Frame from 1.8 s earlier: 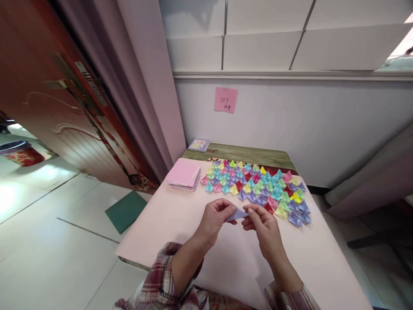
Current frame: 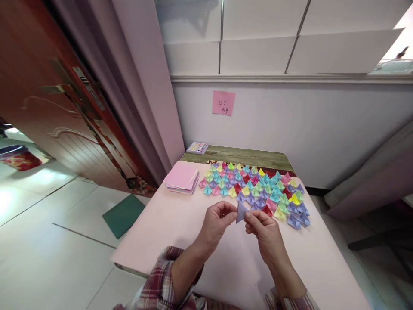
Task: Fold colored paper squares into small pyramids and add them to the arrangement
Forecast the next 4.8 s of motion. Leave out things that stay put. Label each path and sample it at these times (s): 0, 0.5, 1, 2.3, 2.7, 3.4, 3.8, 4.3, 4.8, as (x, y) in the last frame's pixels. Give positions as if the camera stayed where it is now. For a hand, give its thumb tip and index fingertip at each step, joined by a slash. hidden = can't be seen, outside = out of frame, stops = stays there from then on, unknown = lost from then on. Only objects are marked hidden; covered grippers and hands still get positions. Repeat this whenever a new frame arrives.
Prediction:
purple folded paper pyramid: (241, 212) (240, 211) (236, 218) (239, 215) (237, 216) (232, 223) (228, 231) (230, 229) (225, 223)
left hand: (240, 214)/(237, 213) (243, 216)/(239, 215) (236, 217)/(235, 223) (239, 220)/(234, 210) (240, 220)/(236, 213) (231, 215)/(228, 215) (208, 209)/(208, 211) (225, 227)/(230, 224) (217, 218)/(220, 213)
right hand: (247, 214)/(245, 216) (245, 215)/(244, 214) (241, 218)/(239, 222) (240, 222)/(238, 212) (241, 221)/(238, 216) (239, 219)/(238, 215) (247, 224)/(247, 225) (240, 235)/(238, 224) (234, 225)/(234, 221)

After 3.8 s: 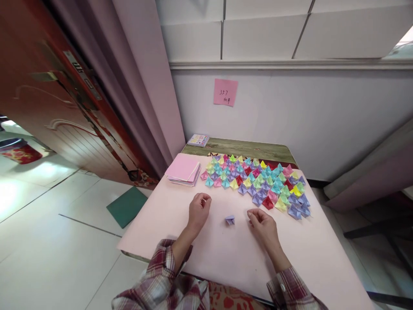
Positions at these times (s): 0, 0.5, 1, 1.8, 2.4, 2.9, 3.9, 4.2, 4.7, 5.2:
purple folded paper pyramid: (230, 220) (232, 218) (227, 213) (228, 214) (229, 214) (227, 214) (230, 211) (230, 212) (229, 213) (229, 215)
left hand: (210, 200)/(210, 202) (227, 217)/(231, 214) (219, 208)/(222, 204) (227, 210)/(227, 211) (224, 210)/(226, 210) (222, 212)/(228, 212) (226, 210)/(228, 211) (226, 209)/(229, 213) (225, 208)/(228, 213) (224, 214)/(227, 217)
right hand: (249, 214)/(248, 215) (241, 225)/(240, 214) (236, 214)/(235, 211) (233, 212)/(233, 215) (238, 216)/(231, 214) (233, 213)/(232, 213) (233, 213)/(232, 213) (234, 212)/(231, 214) (234, 211)/(231, 214) (237, 221)/(230, 218)

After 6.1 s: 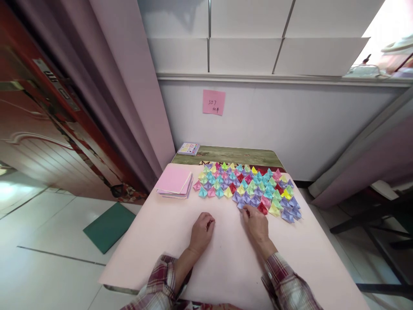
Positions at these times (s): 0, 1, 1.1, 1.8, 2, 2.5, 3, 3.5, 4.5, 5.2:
pink paper square: (175, 180) (175, 180) (175, 180) (176, 181) (175, 180) (208, 200) (226, 226) (223, 222) (226, 207) (233, 210)
left hand: (213, 221)/(216, 224) (183, 190)/(180, 185) (184, 192)/(180, 186) (177, 187)/(175, 190) (176, 186)/(174, 190) (208, 216)/(213, 218) (215, 239)/(219, 236) (220, 238)/(225, 238) (227, 210)/(227, 210) (234, 214)/(230, 210)
right hand: (245, 209)/(244, 209) (237, 235)/(236, 237) (237, 235)/(236, 237) (237, 235)/(236, 237) (237, 236)/(236, 237) (240, 233)/(242, 220) (241, 235)/(237, 230) (235, 221)/(238, 217) (237, 215)/(236, 218) (245, 225)/(243, 219)

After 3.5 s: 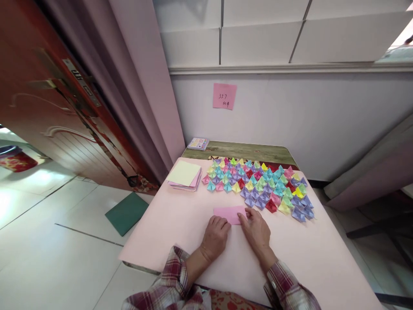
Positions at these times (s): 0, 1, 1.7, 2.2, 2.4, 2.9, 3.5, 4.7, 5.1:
pink paper square: (230, 214) (233, 200) (241, 203) (240, 197) (244, 207) (245, 213) (248, 214) (247, 218) (248, 219)
left hand: (227, 230)/(231, 230) (235, 203)/(234, 203) (242, 207)/(238, 203) (247, 208)/(242, 202) (248, 213)/(244, 209) (247, 214)/(244, 213) (247, 218)/(244, 196) (239, 211)/(240, 216) (241, 213)/(243, 218)
right hand: (242, 214)/(246, 211) (245, 209)/(243, 212) (253, 218)/(250, 212) (254, 208)/(258, 201) (250, 211)/(248, 211) (259, 205)/(266, 188) (251, 216)/(252, 199) (249, 212)/(246, 209) (250, 213)/(245, 210)

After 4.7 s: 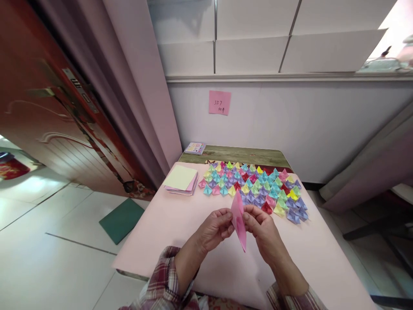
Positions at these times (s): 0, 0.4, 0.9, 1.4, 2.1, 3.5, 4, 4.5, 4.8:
pink paper square: (239, 220) (240, 220) (239, 223) (233, 229) (234, 232) (237, 232) (235, 231) stops
left hand: (233, 214)/(234, 219) (235, 215)/(237, 220) (235, 213)/(234, 219) (233, 209)/(233, 216) (234, 213)/(234, 216) (237, 222)/(242, 218) (232, 209)/(240, 214) (238, 218)/(239, 214) (231, 218)/(235, 212)
right hand: (242, 214)/(239, 211) (243, 215)/(238, 212) (239, 220)/(237, 212) (243, 220)/(235, 217) (248, 225)/(235, 219) (243, 223)/(237, 220) (240, 220)/(236, 218) (245, 220)/(240, 216) (242, 223)/(235, 216)

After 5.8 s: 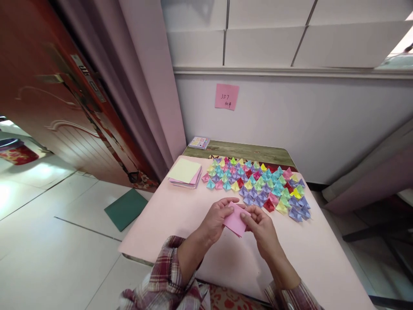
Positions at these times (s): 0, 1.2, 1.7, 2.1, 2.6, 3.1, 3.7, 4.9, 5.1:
pink paper square: (236, 220) (240, 209) (237, 212) (239, 213) (240, 210) (238, 213) (239, 224) (243, 233) (243, 244)
left hand: (238, 208)/(238, 200) (243, 218)/(238, 202) (240, 210)/(237, 206) (236, 204)/(236, 195) (243, 217)/(239, 206) (239, 210)/(235, 212) (242, 211)/(239, 218) (244, 228)/(241, 233) (246, 247)/(241, 249)
right hand: (243, 212)/(246, 213) (245, 217)/(247, 203) (244, 210)/(244, 209) (245, 206)/(248, 204) (242, 215)/(242, 205) (243, 212)/(240, 214) (240, 217)/(242, 224) (249, 237)/(247, 242) (248, 252)/(249, 259)

